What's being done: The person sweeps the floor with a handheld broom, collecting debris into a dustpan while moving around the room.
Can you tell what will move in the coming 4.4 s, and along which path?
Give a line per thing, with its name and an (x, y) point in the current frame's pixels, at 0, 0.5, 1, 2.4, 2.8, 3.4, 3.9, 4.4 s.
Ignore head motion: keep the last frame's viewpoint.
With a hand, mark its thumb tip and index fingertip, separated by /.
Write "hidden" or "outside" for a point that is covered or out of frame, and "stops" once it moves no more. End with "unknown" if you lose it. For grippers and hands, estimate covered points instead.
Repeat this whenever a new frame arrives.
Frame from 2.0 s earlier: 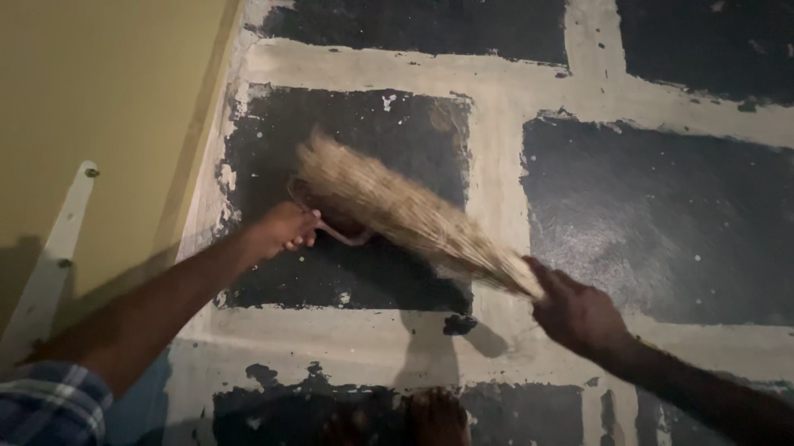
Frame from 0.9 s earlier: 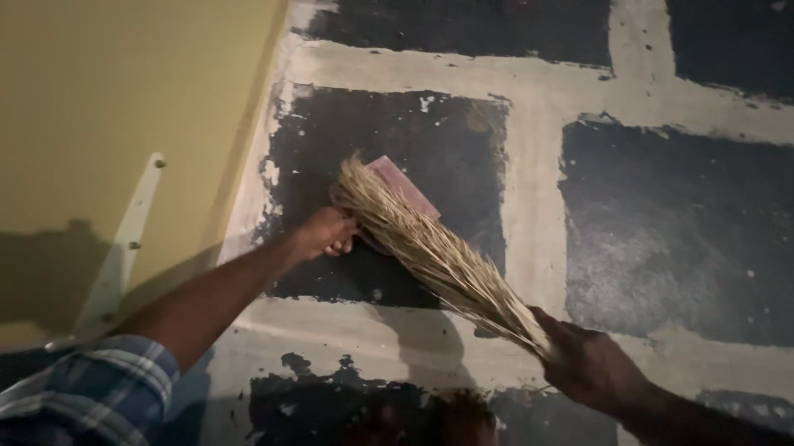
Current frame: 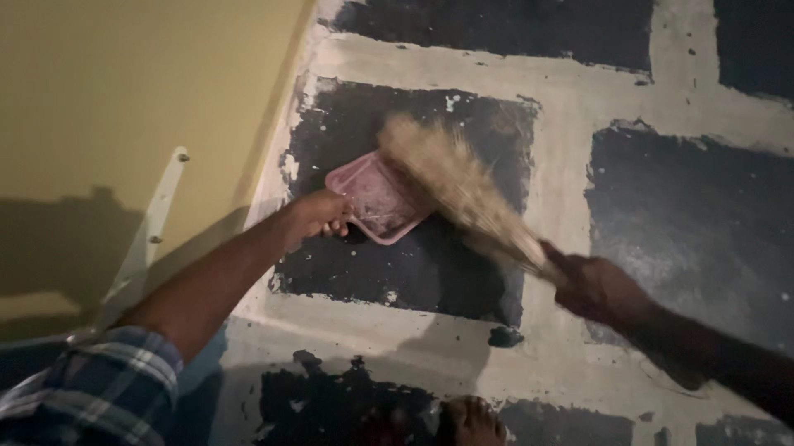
pink plastic dustpan: (378, 198) (370, 209) (383, 217) (360, 64) (367, 83) (372, 96) (376, 92) (377, 105)
straw hand broom: (490, 217) (502, 217) (544, 237) (598, 174) stops
left hand: (349, 209)/(350, 217) (329, 223)/(329, 237) (348, 226)/(346, 232) (337, 112)/(342, 124) (343, 127)/(348, 150) (338, 139)/(340, 159) (340, 134)/(344, 152) (340, 142)/(342, 159)
right hand: (557, 287)/(545, 240) (573, 317)/(574, 258) (586, 334)/(584, 271) (417, 328)/(385, 286) (321, 234)/(323, 187) (457, 212)/(509, 194) (408, 180)/(454, 165) (395, 175)/(411, 151)

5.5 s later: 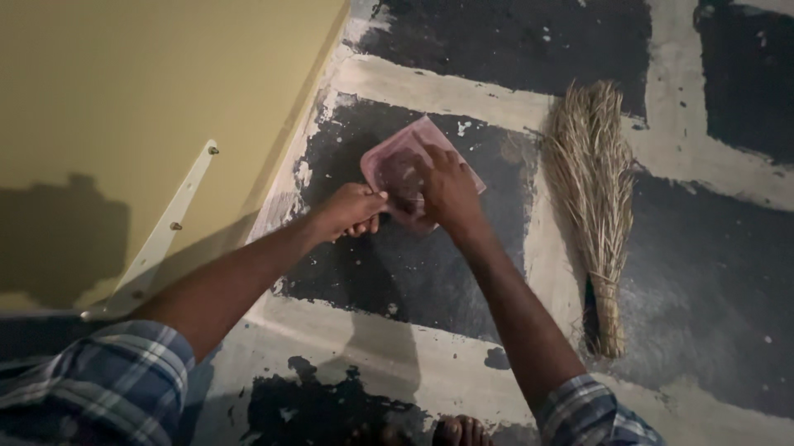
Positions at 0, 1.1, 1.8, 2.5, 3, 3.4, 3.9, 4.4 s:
pink plastic dustpan: (409, 170) (389, 95) (394, 84) (406, 112) (410, 114) (421, 109) (411, 122) (428, 186)
left hand: (384, 194)/(381, 213) (358, 133)/(361, 151) (362, 119)/(365, 134) (370, 145)/(372, 163) (375, 146)/(376, 165) (385, 142)/(385, 161) (378, 154)/(377, 171) (392, 204)/(386, 223)
right hand: (425, 186)/(417, 157) (462, 173)/(507, 157) (397, 187)/(406, 140) (322, 314)/(320, 254) (407, 224)/(440, 187) (417, 217)/(463, 190) (395, 298)/(394, 239) (510, 187)/(488, 195)

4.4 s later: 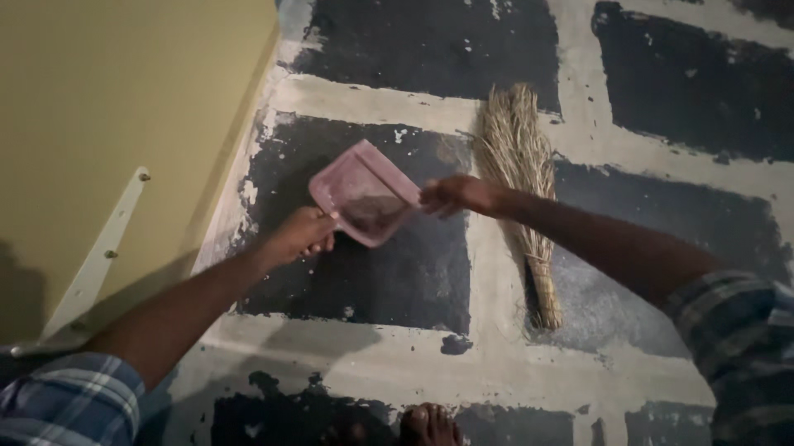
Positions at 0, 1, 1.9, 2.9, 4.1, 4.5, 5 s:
pink plastic dustpan: (366, 193) (376, 187) (347, 173) (306, 148) (313, 190) (322, 204) (320, 189)
straw hand broom: (526, 201) (526, 201) (534, 191) (478, 304) (579, 185) (458, 192) (471, 184)
left hand: (334, 214)/(331, 232) (341, 213)/(341, 230) (315, 203)/(316, 217) (284, 178)/(289, 190) (286, 211)/(290, 215) (296, 221)/(295, 238) (294, 214)/(298, 230)
right hand: (437, 186)/(422, 195) (516, 184)/(549, 155) (535, 238)/(537, 247) (554, 313)/(554, 278) (573, 245)/(588, 232) (521, 262)/(516, 227) (520, 273)/(527, 240)

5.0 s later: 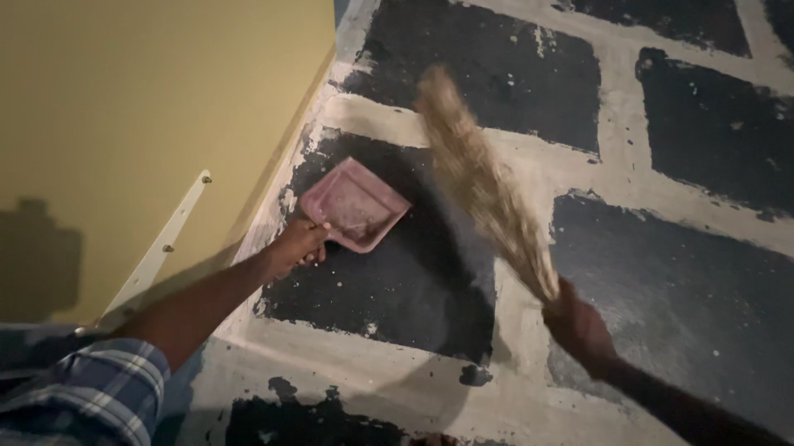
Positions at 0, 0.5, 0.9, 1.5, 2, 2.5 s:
pink plastic dustpan: (355, 206) (356, 148) (402, 67) hidden hidden hidden
straw hand broom: (502, 217) (548, 117) outside hidden hidden hidden
left hand: (328, 227)/(328, 242) (338, 178)/(343, 190) (384, 109)/(389, 127) unknown
right hand: (546, 313)/(556, 280) (540, 182)/(562, 151) (612, 56)/(641, 6) unknown

